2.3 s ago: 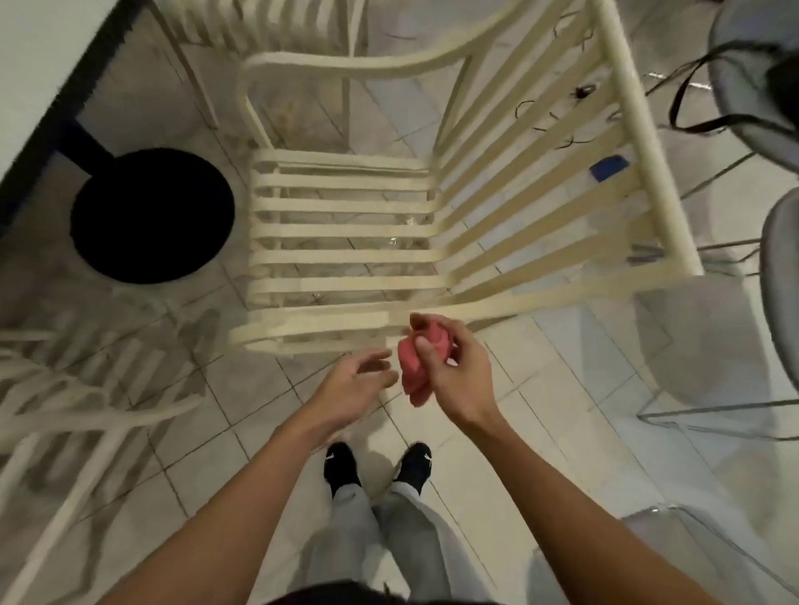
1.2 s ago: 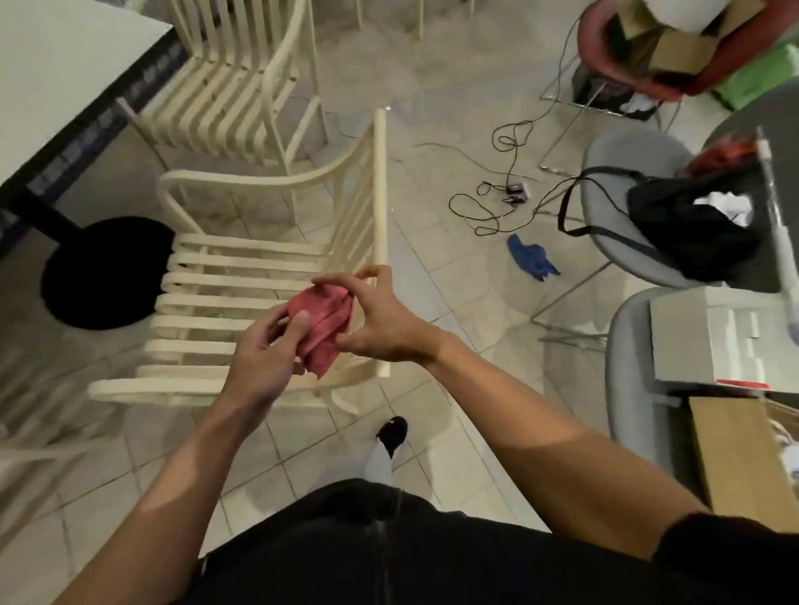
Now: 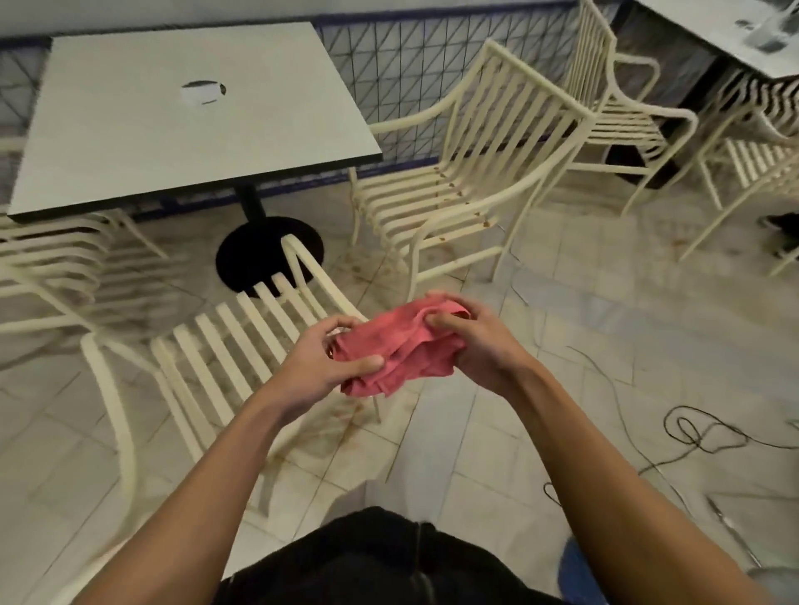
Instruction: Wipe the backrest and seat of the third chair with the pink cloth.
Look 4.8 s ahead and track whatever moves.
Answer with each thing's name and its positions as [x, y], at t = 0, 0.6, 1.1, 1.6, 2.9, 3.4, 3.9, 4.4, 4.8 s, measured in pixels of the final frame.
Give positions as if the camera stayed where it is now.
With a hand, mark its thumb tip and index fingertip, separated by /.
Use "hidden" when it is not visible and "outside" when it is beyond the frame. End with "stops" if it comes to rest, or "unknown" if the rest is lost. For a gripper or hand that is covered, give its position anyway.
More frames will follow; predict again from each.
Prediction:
pink cloth: [399, 346] [473, 229] [481, 178] [483, 129] [443, 73] [450, 89] [449, 135] [433, 155] [434, 160]
left hand: [385, 366]/[370, 337] [446, 219]/[441, 215] [470, 173]/[465, 182] [470, 122]/[448, 122] [431, 70]/[449, 70] [419, 78]/[444, 94] [406, 109]/[398, 113] [409, 114]/[393, 133] [409, 113]/[394, 130]
right hand: [428, 325]/[420, 301] [510, 233]/[497, 202] [500, 142]/[489, 170] [501, 112]/[505, 107] [442, 72]/[443, 74] [447, 91]/[447, 83] [446, 139]/[443, 129] [433, 156]/[429, 152] [434, 156]/[432, 161]

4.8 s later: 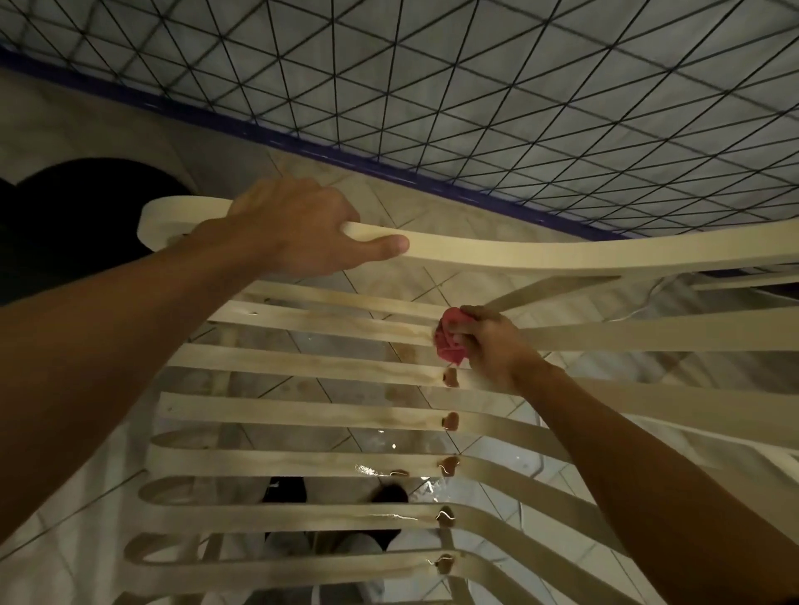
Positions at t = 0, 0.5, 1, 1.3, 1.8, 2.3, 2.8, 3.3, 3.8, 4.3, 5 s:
pink cloth: [453, 336] [450, 338] [445, 340] [442, 339] [427, 332] [443, 334] [394, 331] [428, 331] [389, 327] [438, 334] [382, 323]
left hand: [406, 242]/[339, 252] [405, 238]/[350, 253] [399, 242]/[328, 251] [399, 238]/[334, 247] [398, 238]/[330, 251] [396, 239]/[332, 245] [399, 240]/[330, 249] [398, 240]/[328, 254] stops
right hand: [458, 334]/[450, 329] [456, 341]/[444, 324] [455, 334]/[429, 332] [449, 330]/[428, 331] [435, 336]/[412, 318] [448, 339]/[433, 311] [389, 342]/[387, 310] [419, 337]/[426, 305] [383, 334]/[386, 302] [437, 338]/[431, 307] [373, 329]/[369, 306]

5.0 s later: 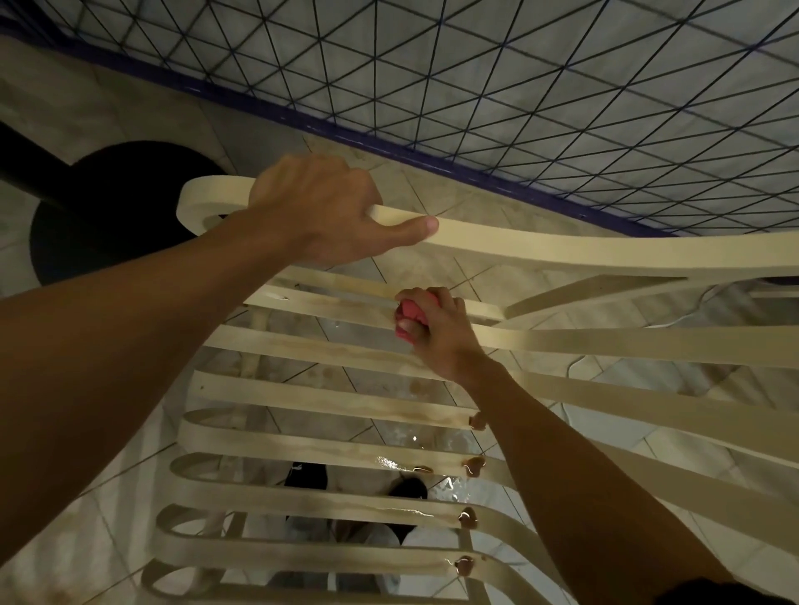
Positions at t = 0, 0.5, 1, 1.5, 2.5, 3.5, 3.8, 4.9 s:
pink cloth: [412, 316] [453, 322] [403, 311] [472, 322] [396, 312] [370, 304] [340, 297] [428, 314]
left hand: [437, 225]/[357, 237] [437, 223]/[356, 235] [433, 220]/[357, 234] [385, 177]/[354, 205] [312, 182]/[267, 209] [312, 180]/[274, 205] stops
right hand: [402, 321]/[399, 297] [446, 322]/[447, 300] [393, 317]/[395, 295] [460, 328]/[467, 311] [387, 310]/[392, 294] [353, 301]/[355, 303] [326, 300]/[329, 294] [415, 318]/[422, 304]

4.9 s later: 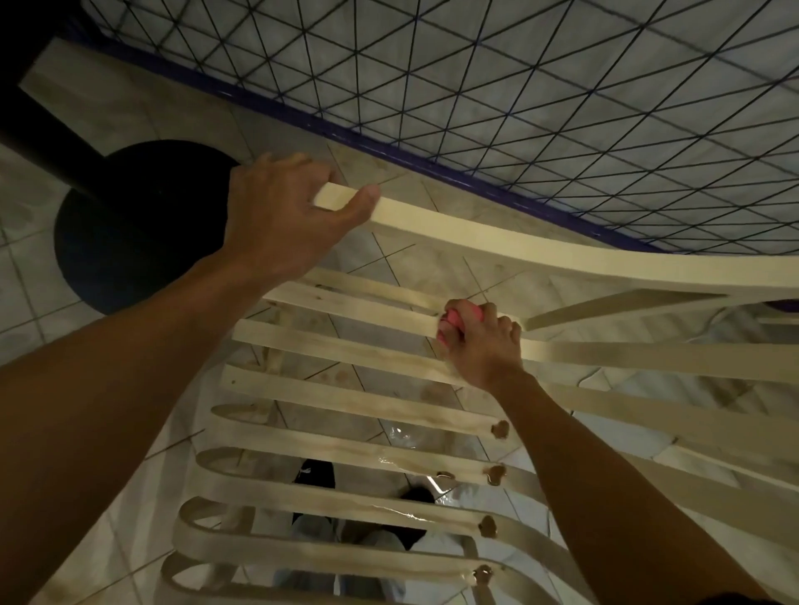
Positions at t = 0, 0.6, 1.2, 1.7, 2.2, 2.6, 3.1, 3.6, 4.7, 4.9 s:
pink cloth: [457, 322] [456, 317] [397, 304] [339, 293] [322, 287] [341, 291] [281, 269] [364, 296] [506, 342] [512, 367]
left hand: [373, 183]/[330, 205] [377, 183]/[333, 207] [228, 278]/[231, 261] [241, 322]/[239, 311] [249, 327]/[235, 311] [248, 325]/[235, 312] [250, 326]/[235, 313] [249, 328]/[235, 315] [467, 188]/[449, 182] [466, 214]/[433, 208]
right hand: [445, 324]/[450, 311] [442, 319]/[445, 307] [384, 306]/[398, 281] [327, 296]/[340, 271] [311, 290]/[324, 272] [326, 293]/[341, 275] [263, 277]/[295, 255] [346, 298]/[378, 276] [486, 355]/[508, 320] [503, 377]/[520, 345]

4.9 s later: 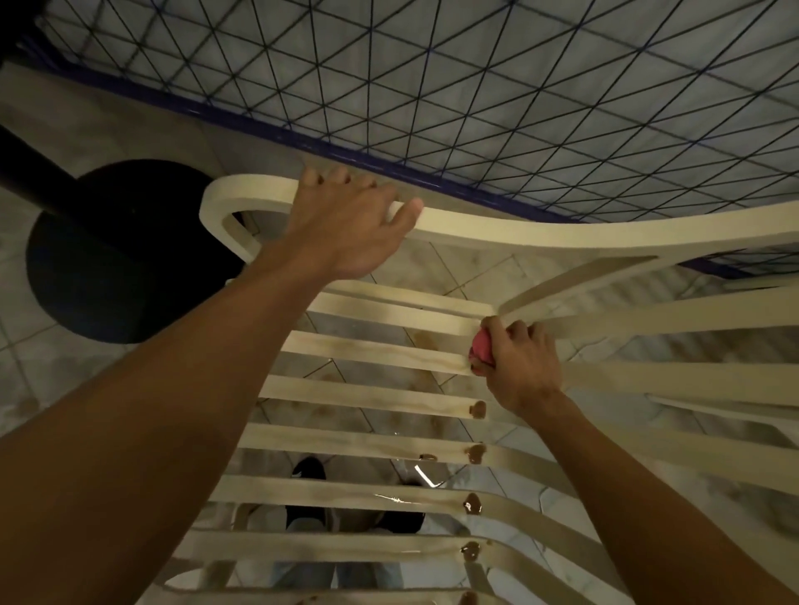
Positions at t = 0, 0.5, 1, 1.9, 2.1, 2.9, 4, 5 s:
pink cloth: [483, 347] [480, 361] [465, 351] [478, 363] [478, 362] [436, 354] [369, 342] [360, 339]
right hand: [476, 357]/[489, 326] [483, 371]/[491, 339] [456, 367]/[461, 338] [492, 377]/[485, 338] [486, 373]/[485, 339] [432, 371]/[436, 335] [367, 365]/[370, 324] [356, 364]/[362, 324]

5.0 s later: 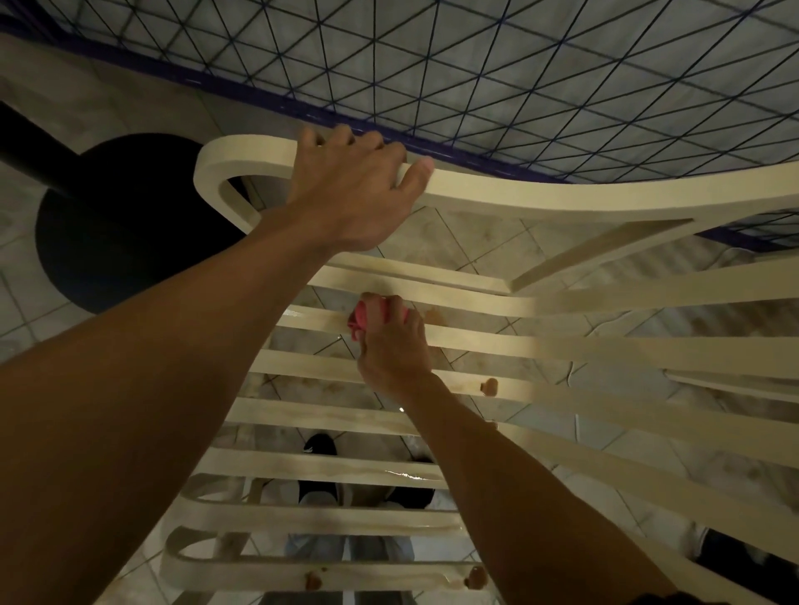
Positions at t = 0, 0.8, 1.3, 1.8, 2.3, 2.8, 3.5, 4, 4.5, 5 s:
pink cloth: [366, 316] [400, 321] [369, 314] [322, 309] [332, 310] [276, 302] [223, 291] [274, 299] [235, 292] [388, 317]
left hand: [428, 158]/[394, 163] [310, 219]/[316, 189] [253, 331]/[222, 313] [256, 334]/[215, 309] [245, 339]/[219, 304] [228, 345]/[223, 306] [198, 333]/[206, 308] [189, 317]/[203, 309] [180, 320]/[207, 311] [206, 323]/[203, 311]
right hand: [362, 341]/[368, 300] [391, 332]/[396, 302] [359, 320]/[365, 299] [311, 317]/[321, 288] [319, 314]/[333, 290] [265, 310]/[281, 284] [212, 301]/[227, 271] [261, 311]/[272, 283] [223, 307]/[236, 274] [382, 332]/[392, 296]

